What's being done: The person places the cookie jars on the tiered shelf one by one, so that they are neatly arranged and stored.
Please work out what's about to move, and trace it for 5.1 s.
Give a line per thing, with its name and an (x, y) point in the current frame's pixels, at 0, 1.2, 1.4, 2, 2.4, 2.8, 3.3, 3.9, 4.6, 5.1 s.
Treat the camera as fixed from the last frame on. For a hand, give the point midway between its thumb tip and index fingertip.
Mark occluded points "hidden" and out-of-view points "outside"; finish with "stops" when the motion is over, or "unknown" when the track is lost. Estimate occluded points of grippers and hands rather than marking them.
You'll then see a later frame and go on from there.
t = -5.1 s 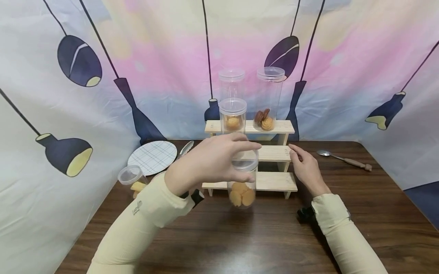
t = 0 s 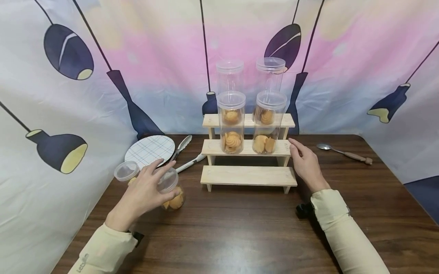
short clear jar of round cookies: (171, 190) (171, 191) (171, 191) (177, 185) (189, 178) (208, 173) (228, 168) (237, 167) stops
left hand: (171, 177) (171, 180) (171, 180) (179, 176) (192, 171) (213, 167) (233, 163) (243, 163) stops

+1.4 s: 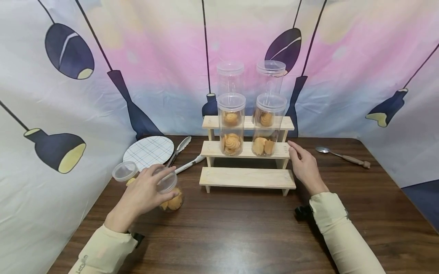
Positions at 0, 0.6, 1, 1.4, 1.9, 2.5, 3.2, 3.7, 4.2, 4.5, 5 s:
short clear jar of round cookies: (169, 192) (176, 186) (188, 179) (207, 174) (227, 169) (236, 169) (235, 169) (234, 170) (231, 169) stops
left hand: (170, 181) (178, 177) (192, 172) (212, 169) (233, 165) (242, 165) (241, 163) (242, 162) (213, 156) (175, 153) (134, 156)

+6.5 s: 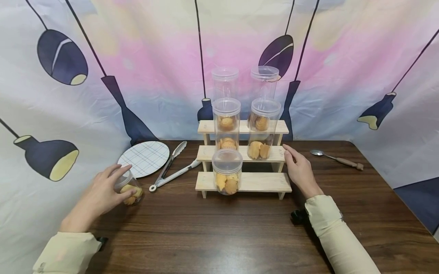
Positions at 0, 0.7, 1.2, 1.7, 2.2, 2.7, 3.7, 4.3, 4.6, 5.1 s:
short clear jar of mixed cookies: (128, 186) (128, 186) (128, 187) (132, 188) (161, 190) (197, 197) (246, 206) (266, 184) (268, 176) (267, 175)
left hand: (126, 179) (125, 178) (125, 179) (129, 180) (158, 182) (195, 190) (247, 201) (268, 181) (271, 174) (269, 171)

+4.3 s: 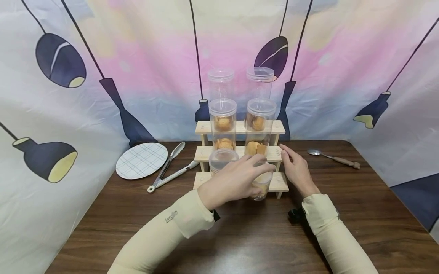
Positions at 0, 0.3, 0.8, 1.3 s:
short clear jar of mixed cookies: (261, 183) (262, 175) stops
left hand: (264, 181) (267, 174) (265, 171) (264, 167)

